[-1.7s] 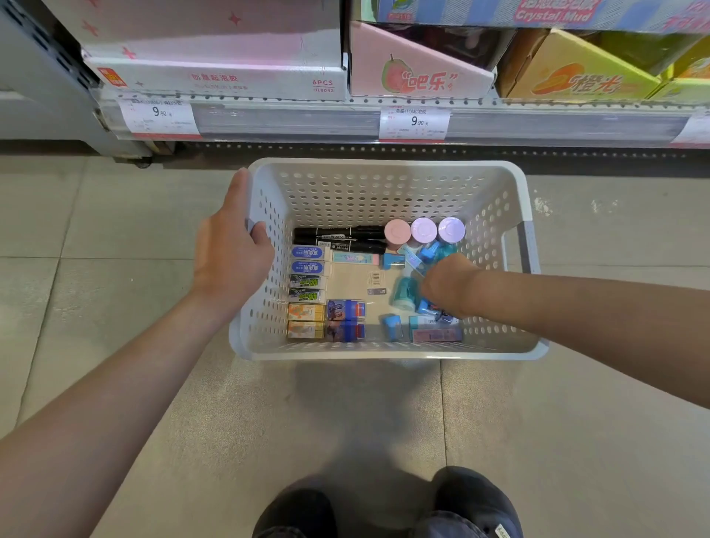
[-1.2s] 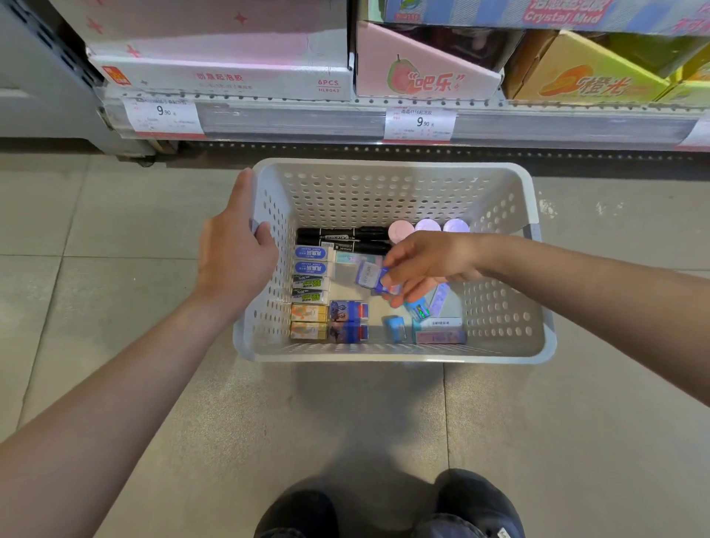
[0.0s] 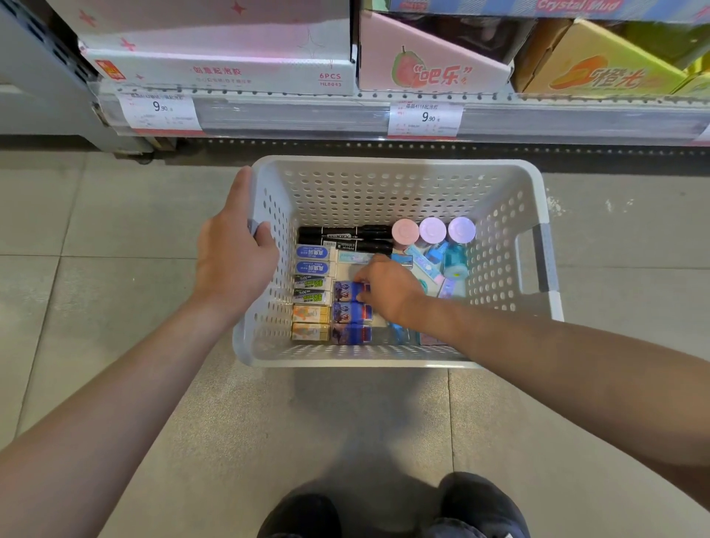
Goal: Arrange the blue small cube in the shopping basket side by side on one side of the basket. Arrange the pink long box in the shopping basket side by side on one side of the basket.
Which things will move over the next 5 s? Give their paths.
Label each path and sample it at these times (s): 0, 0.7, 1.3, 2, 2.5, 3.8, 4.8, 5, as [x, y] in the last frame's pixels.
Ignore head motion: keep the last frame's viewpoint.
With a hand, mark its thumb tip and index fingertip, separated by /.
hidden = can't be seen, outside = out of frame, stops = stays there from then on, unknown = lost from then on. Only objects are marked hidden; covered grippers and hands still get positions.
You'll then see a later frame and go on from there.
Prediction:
light blue and pink long box: [353, 257] [353, 257] [357, 258] [369, 266] [359, 274] [382, 322] [378, 318] [378, 318]
right hand: [361, 292]/[358, 281] [395, 243]/[377, 244] [399, 272]/[361, 256] [412, 276]/[370, 263] [394, 270]/[376, 259] [383, 302]/[377, 297] [425, 324]/[415, 325] [421, 326]/[409, 327]

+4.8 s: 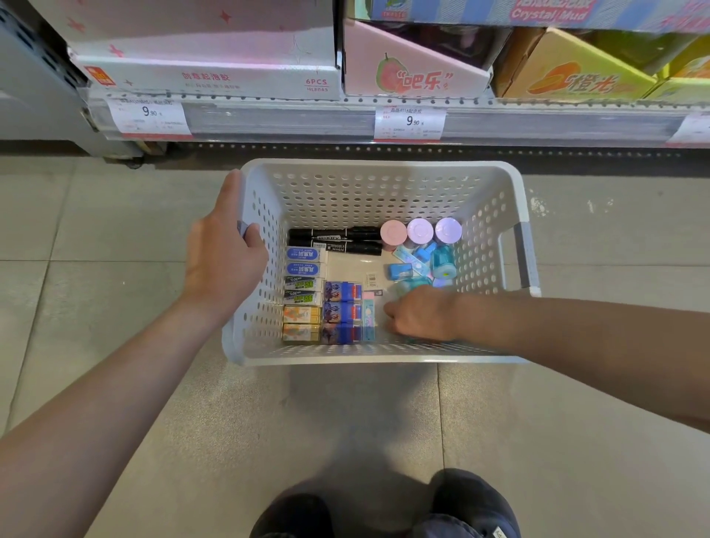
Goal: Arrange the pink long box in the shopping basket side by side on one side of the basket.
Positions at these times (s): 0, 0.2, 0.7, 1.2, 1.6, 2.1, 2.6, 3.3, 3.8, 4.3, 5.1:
pink long box: hidden hidden [380, 303] [393, 282] [390, 282] [385, 316] stops
pink and lilac long box: hidden hidden [423, 336] [423, 336] [423, 336] [423, 336] [423, 336] [423, 336] [423, 336] [412, 327] [397, 284]
right hand: [414, 323]/[405, 324] [410, 325]/[398, 326] [384, 289]/[381, 290] [391, 287]/[381, 291] [374, 271]/[363, 291] [390, 286]/[383, 280] [386, 278]/[378, 272] [382, 294]/[373, 285] [413, 328]/[392, 326] [411, 324]/[403, 323] [394, 277]/[393, 277]

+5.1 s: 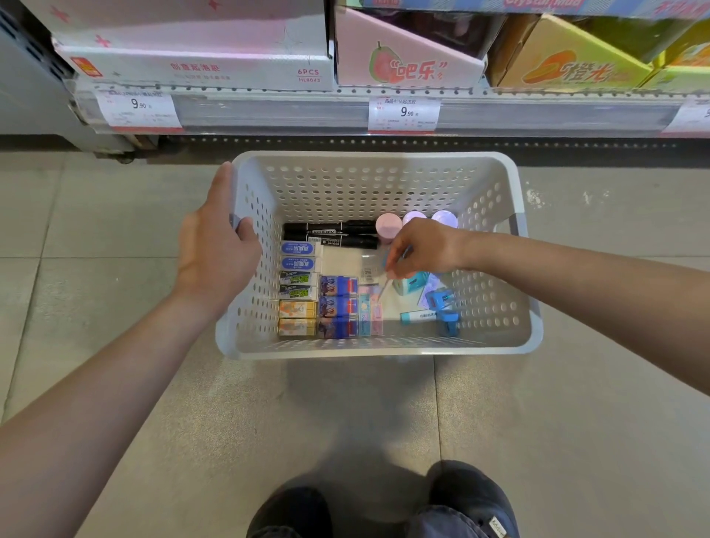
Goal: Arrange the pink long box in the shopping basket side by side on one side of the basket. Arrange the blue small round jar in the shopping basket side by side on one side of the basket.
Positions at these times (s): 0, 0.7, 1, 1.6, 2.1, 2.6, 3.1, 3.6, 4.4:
pink and lilac long box: [392, 277] [390, 311] stops
lilac and teal long box: [420, 316] [420, 316] [420, 316] [408, 307] [397, 298] [401, 312] stops
blue small cube: [387, 254] [387, 254] [387, 254] [387, 254] [387, 254] [387, 254] [387, 254] [387, 254] [346, 255]
right hand: [389, 271]/[388, 270] [398, 270]/[388, 270] [396, 273]/[384, 274] [405, 312]/[399, 310] [394, 271]/[383, 267] [407, 274]/[403, 274] [407, 284]/[396, 280] [396, 280]/[390, 272] [349, 266]/[363, 252]

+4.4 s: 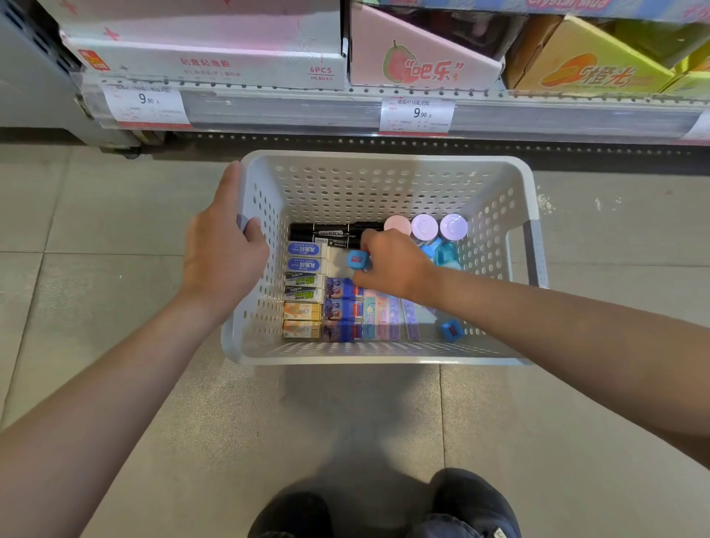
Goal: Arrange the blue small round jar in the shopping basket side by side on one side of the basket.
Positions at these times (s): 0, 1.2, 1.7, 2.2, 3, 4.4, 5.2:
blue small cube: [356, 260] [338, 264] stops
blue small cube: [451, 329] hidden [367, 264] [357, 265] stops
blue small cube: [445, 299] [445, 299] [445, 299] [445, 299] [445, 299] [380, 260] [371, 265]
right hand: [356, 269]/[371, 254] [412, 301]/[419, 291] [363, 275]/[359, 251] [344, 274]/[343, 245] [386, 231]/[386, 239] [374, 271]/[368, 248] [383, 265]/[379, 261]

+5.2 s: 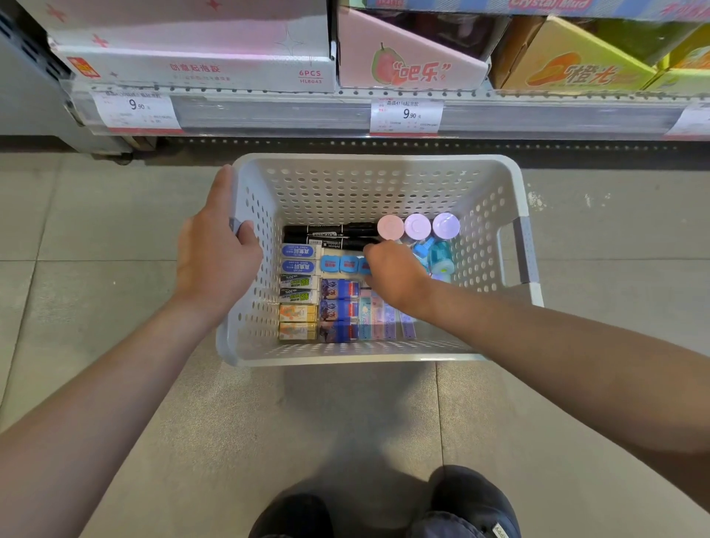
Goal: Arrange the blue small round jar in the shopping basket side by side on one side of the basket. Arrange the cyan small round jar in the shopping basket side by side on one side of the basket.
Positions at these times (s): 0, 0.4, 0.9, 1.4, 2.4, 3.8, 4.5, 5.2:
purple long box: [426, 298] [426, 298] [426, 298] [426, 298] hidden [416, 318] stops
cyan small round jar: [411, 278] [411, 278] [411, 278] [411, 278] [411, 278] [411, 278] [409, 275] [408, 298]
right hand: [377, 265]/[373, 261] [451, 249]/[415, 248] [429, 243]/[410, 250] [398, 269]/[398, 254] [419, 322]/[416, 315] [442, 323]/[434, 320] [420, 268]/[426, 273] [405, 297]/[397, 286]

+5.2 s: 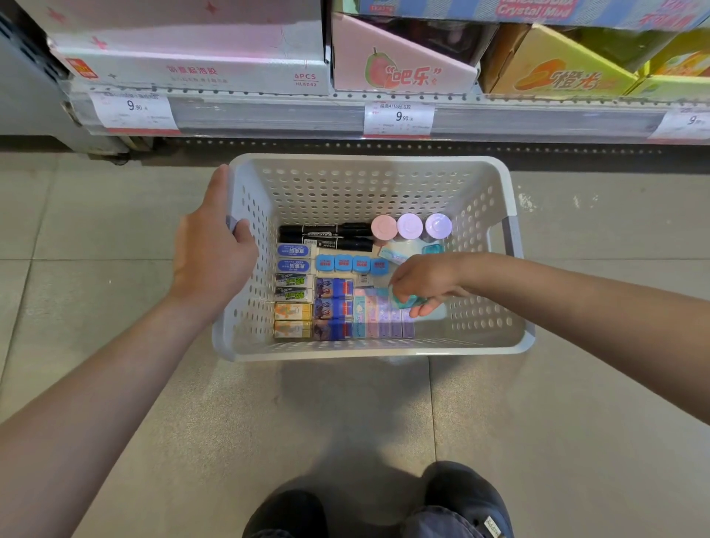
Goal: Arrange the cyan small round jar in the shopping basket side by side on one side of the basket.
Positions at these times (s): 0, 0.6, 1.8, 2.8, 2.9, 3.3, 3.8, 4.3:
light blue long box: [393, 256] [389, 254] [412, 312] [421, 317] stops
cyan small round jar: [433, 250] [433, 250] [433, 250] hidden hidden hidden hidden [393, 261]
right hand: [399, 295]/[391, 285] [413, 265]/[408, 264] [427, 305]/[427, 290] [401, 278]/[395, 257] [386, 284]/[395, 261] [386, 270]/[385, 255] [382, 278]/[389, 248] [391, 290]/[375, 264]

